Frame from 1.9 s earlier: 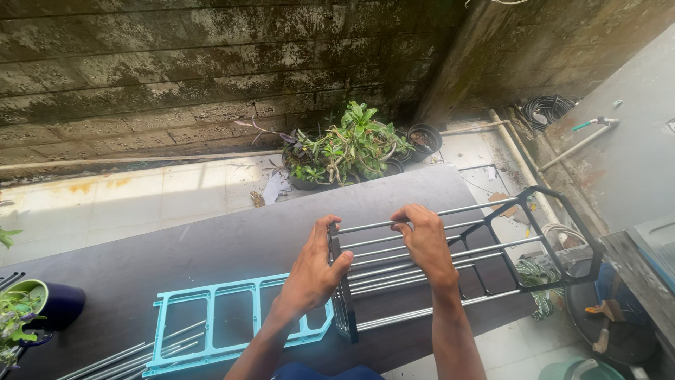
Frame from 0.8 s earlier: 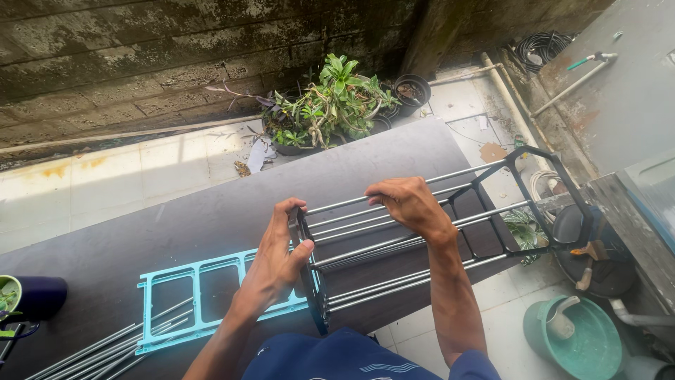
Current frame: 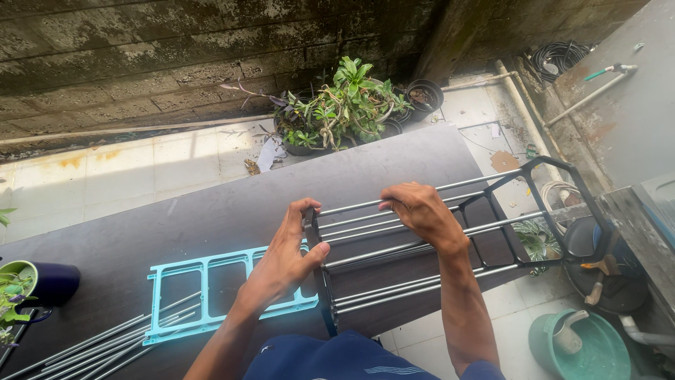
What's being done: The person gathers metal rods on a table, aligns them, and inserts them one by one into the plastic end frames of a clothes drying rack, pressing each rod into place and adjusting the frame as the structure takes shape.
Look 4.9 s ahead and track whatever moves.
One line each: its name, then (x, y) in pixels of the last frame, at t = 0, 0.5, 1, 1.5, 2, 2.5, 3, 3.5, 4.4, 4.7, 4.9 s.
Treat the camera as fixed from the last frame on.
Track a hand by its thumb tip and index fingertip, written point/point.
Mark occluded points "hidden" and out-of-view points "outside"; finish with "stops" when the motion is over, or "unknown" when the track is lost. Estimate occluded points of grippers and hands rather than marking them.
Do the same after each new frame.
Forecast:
black plastic rack with metal rods: (443, 241) (446, 243) (454, 241) (454, 238) (452, 243) (450, 248) (455, 254) (451, 247) (452, 251) (456, 249) (457, 248)
thin silver metal rod: (421, 192) (421, 191) (425, 188) (427, 188) (423, 195) (425, 198) (432, 200) (426, 199) (431, 202) stops
thin silver metal rod: (435, 240) (437, 239) (443, 235) (443, 236) (441, 238) (440, 240) (445, 245) (444, 246) (450, 250) stops
left hand: (327, 246)/(315, 206) (329, 244)/(318, 203) (347, 240)/(333, 242) (349, 241)/(326, 235) (330, 241)/(320, 209) (336, 249)/(324, 213) (340, 248)/(327, 213) (322, 250)/(313, 211) (313, 256)/(302, 217) (319, 254)/(307, 216) (324, 256)/(312, 216)
right hand: (386, 202)/(384, 196) (384, 200)/(384, 195) (385, 197)/(387, 192) (385, 199)/(387, 193) (384, 208)/(385, 202) (389, 207)/(387, 203) (393, 207)/(393, 207) (393, 205)/(387, 204) (405, 207)/(393, 206) (403, 206)/(396, 206) (397, 209)/(399, 205)

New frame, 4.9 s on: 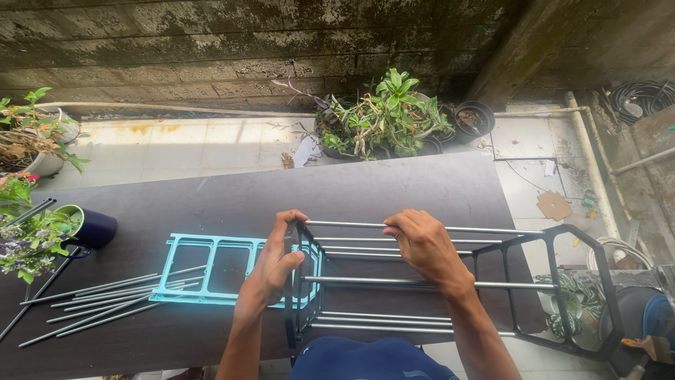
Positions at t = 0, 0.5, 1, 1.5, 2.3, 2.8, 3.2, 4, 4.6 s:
black plastic rack with metal rods: (432, 282) (436, 282) (435, 283) (436, 283) (429, 275) (406, 279) (387, 277) (387, 288) (386, 285)
thin silver metal rod: (424, 228) (424, 230) (424, 232) (424, 232) (418, 235) (407, 237) (397, 231) (391, 238) (387, 237)
thin silver metal rod: (428, 283) (429, 282) (428, 282) (430, 282) (423, 278) (408, 276) (401, 275) stops
left hand: (299, 259)/(302, 219) (304, 257)/(308, 218) (303, 256)/(304, 212) (312, 252)/(311, 212) (350, 244)/(353, 242) (352, 236)/(355, 238) (344, 234)/(346, 234) (334, 255)/(336, 254) (334, 242)/(342, 239)
right hand: (386, 229)/(389, 226) (387, 235)/(388, 229) (385, 237)/(390, 231) (386, 239)/(390, 233) (404, 242)/(408, 230) (435, 243)/(440, 229) (445, 236)/(433, 226) (432, 242)/(432, 240) (428, 238)/(430, 241)

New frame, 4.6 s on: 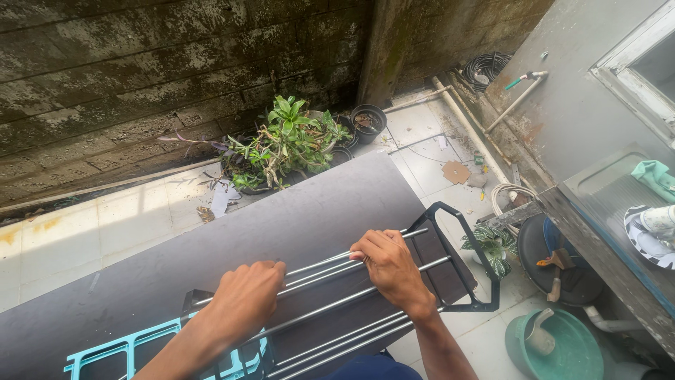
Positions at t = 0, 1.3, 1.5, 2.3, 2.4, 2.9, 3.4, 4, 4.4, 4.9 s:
black plastic rack with metal rods: (343, 306) (365, 280) (372, 275) (404, 261) stops
thin silver metal rod: (314, 266) (340, 273) (339, 274) (261, 302) (240, 313) outside outside outside outside outside
thin silver metal rod: (340, 303) (348, 295) (354, 293) (369, 286) stops
left hand: (262, 293)/(270, 285) (206, 319)/(204, 276) (191, 345)/(188, 303) outside/(150, 374) outside outside outside outside outside outside
right hand: (352, 251)/(355, 253) (360, 270)/(359, 262) (349, 278)/(344, 265) (284, 297)/(276, 274) (288, 290)/(276, 264) (215, 350)/(203, 307) outside/(86, 366) (92, 368)/(78, 372) (127, 371)/(113, 372) outside

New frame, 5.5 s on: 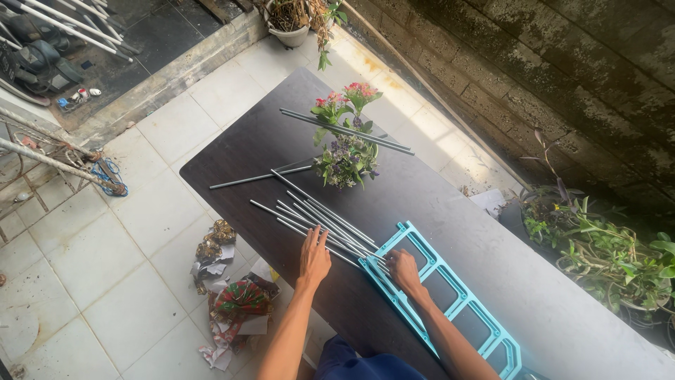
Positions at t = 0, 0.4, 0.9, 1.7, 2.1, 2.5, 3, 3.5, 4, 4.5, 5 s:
left hand: (329, 248)/(327, 225) (331, 246)/(328, 222) (354, 241)/(350, 218) (452, 266)/(457, 230) (505, 315)/(521, 279) (557, 359)/(584, 323) outside outside outside outside outside
right hand: (389, 258)/(383, 254) (386, 258)/(388, 250) (402, 254)/(409, 240) (505, 304)/(553, 285) (552, 372)/(626, 361) outside outside outside outside outside outside

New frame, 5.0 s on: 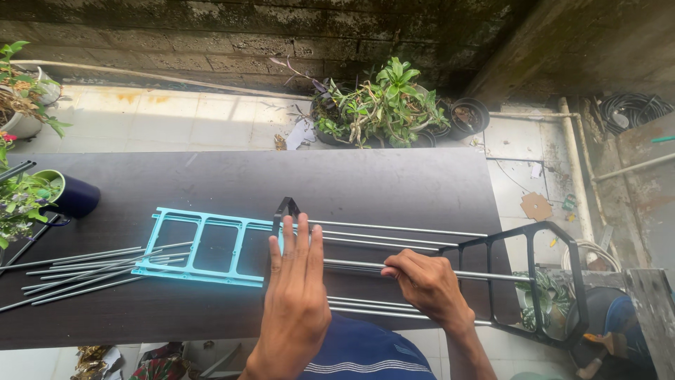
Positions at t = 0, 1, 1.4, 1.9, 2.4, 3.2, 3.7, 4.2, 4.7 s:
black plastic rack with metal rods: (422, 278) (429, 274) (428, 274) (427, 275) (426, 271) (419, 271) (412, 269) (414, 268) (434, 268)
thin silver metal rod: (411, 270) (425, 261) (421, 265) (423, 270) (423, 270) (420, 267) (415, 264) (415, 264) (424, 264)
left hand: (309, 284)/(311, 228) (278, 270)/(280, 204) (297, 254)/(286, 212) (297, 256)/(300, 209) (302, 260)/(312, 210) (318, 248)/(322, 211) (301, 248)/(317, 211) (291, 243)/(278, 199) (316, 254)/(322, 241)
right hand: (384, 270)/(390, 266) (396, 268)/(403, 264) (393, 273)/(402, 267) (389, 275)/(395, 268) (391, 272)/(397, 263) (387, 265)/(392, 260) (385, 259)/(390, 260) (389, 257)/(398, 261) (404, 263)/(396, 252)

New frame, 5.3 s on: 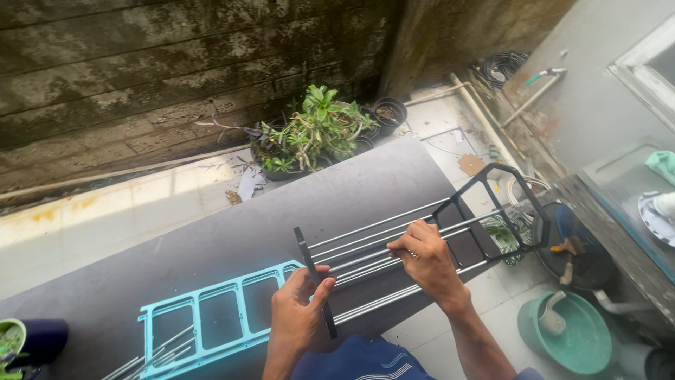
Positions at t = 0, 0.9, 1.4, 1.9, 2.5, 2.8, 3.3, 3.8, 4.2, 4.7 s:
black plastic rack with metal rods: (417, 251) (412, 252) (425, 252) (429, 244) (429, 244) (429, 244) (429, 244) (429, 244) hidden hidden
thin silver metal rod: (411, 243) (406, 250) (391, 255) (300, 290) (167, 359) outside outside outside outside outside
left hand: (332, 280)/(328, 268) (330, 283)/(326, 286) (292, 292)/(305, 283) (205, 330)/(219, 318) outside outside outside outside outside outside
right hand: (391, 248)/(394, 247) (386, 254)/(391, 257) (371, 266)/(366, 261) (335, 273)/(333, 243) (259, 319)/(240, 286) (230, 307)/(224, 298) (189, 322)/(178, 325) (185, 342)/(176, 345) (183, 342)/(171, 348) (180, 345)/(175, 346)

